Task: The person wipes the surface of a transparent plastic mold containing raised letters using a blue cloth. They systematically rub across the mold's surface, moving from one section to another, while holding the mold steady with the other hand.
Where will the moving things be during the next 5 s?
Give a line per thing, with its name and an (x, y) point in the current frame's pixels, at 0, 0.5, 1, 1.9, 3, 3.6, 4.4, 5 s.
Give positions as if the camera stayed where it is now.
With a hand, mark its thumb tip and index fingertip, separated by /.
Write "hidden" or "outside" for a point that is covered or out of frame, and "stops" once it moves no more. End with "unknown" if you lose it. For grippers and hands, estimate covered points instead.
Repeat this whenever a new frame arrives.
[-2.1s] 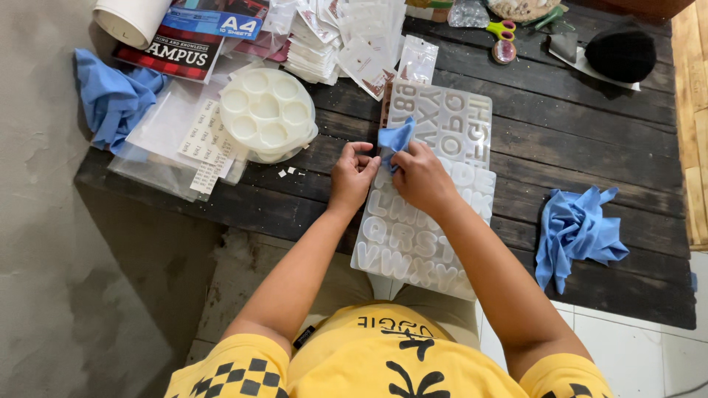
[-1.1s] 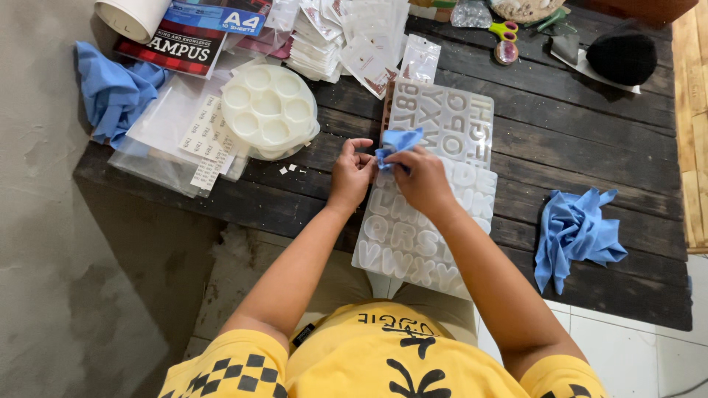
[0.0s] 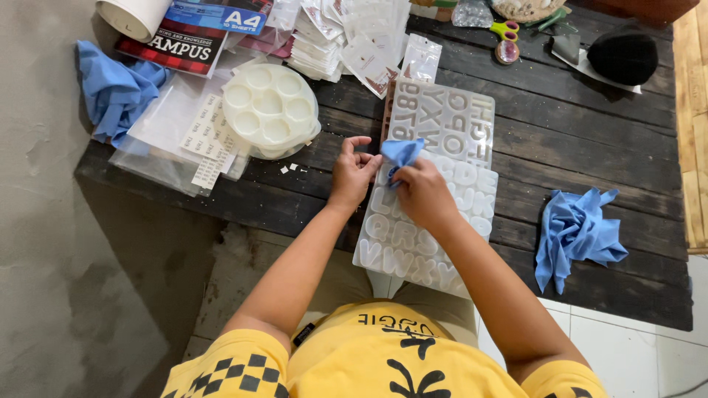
small blue cloth: (402, 154) (407, 150) (420, 152) (429, 156) (424, 166) (429, 164) (436, 175) (449, 163)
right hand: (399, 184)/(393, 183) (409, 182)/(397, 180) (412, 181)/(404, 168) (424, 179)/(420, 174) (420, 191)/(415, 195) (423, 187)/(419, 181) (436, 199)/(422, 197) (436, 188)/(432, 177)

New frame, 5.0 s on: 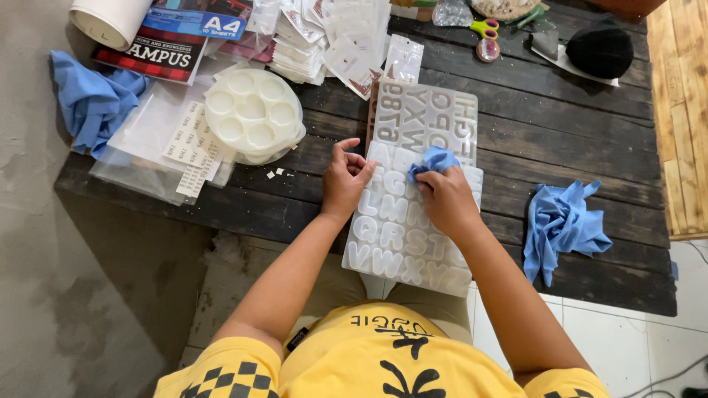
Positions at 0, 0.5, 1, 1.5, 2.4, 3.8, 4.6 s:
small blue cloth: (435, 163) (428, 156) (445, 168) (442, 179) (430, 181) (457, 183) (439, 180)
right hand: (423, 187)/(419, 177) (430, 181)/(422, 181) (437, 190)/(433, 185) (436, 202)/(431, 202) (431, 205)/(422, 202) (442, 208)/(444, 203) (434, 201)/(428, 197)

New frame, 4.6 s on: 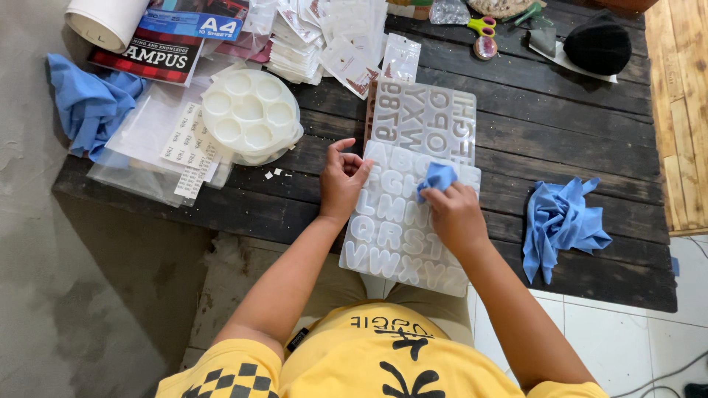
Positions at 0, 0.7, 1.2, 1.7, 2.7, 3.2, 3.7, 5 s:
small blue cloth: (437, 179) (444, 163) (439, 170) (447, 162) (456, 167) (448, 188) (437, 179) (460, 168)
right hand: (433, 201)/(426, 196) (440, 179)/(439, 168) (445, 188)/(437, 184) (447, 181)/(439, 173) (453, 189)/(452, 177) (449, 202)/(449, 192) (447, 196)/(436, 189) (464, 190)/(456, 179)

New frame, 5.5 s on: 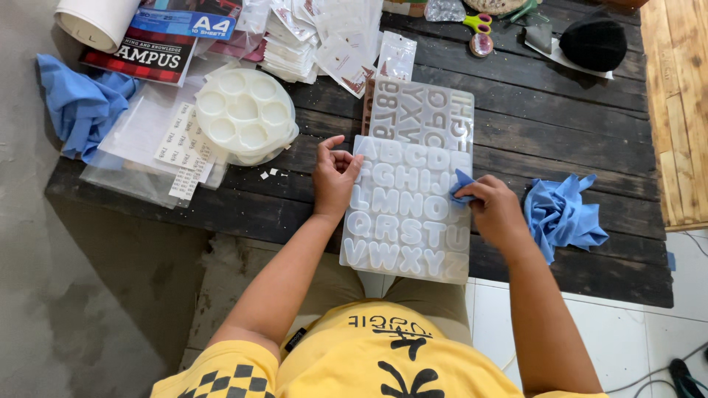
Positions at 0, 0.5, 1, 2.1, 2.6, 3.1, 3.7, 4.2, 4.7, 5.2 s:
small blue cloth: (461, 186) (463, 168) (474, 180) (474, 186) (476, 177) (488, 187) (476, 167) (479, 203) (462, 194) (459, 195)
left hand: (359, 157)/(342, 140) (359, 156)/(341, 139) (360, 156)/(341, 139) (359, 156)/(340, 138) (359, 157)/(341, 139) (359, 157)/(340, 139) (439, 184)/(447, 173) (439, 187)/(448, 172) (428, 184)/(440, 157) (301, 204)/(304, 197)
right hand: (473, 201)/(460, 195) (471, 189)/(459, 177) (485, 199)/(470, 190) (483, 204)/(470, 199) (470, 192)/(467, 178) (485, 195)/(483, 189) (475, 185)/(471, 172) (479, 219)/(473, 206) (469, 212)/(462, 201) (467, 212)/(458, 200)

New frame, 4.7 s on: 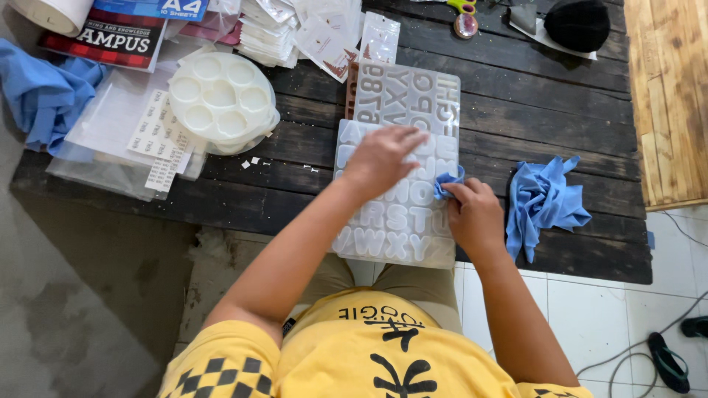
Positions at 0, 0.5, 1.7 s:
small blue cloth: (447, 182) (444, 183) (442, 209)
left hand: (412, 173)/(424, 145) (284, 197)/(287, 189) (389, 186)/(398, 162)
right hand: (454, 200)/(446, 189) (452, 200)/(443, 188) (454, 219)/(439, 212)

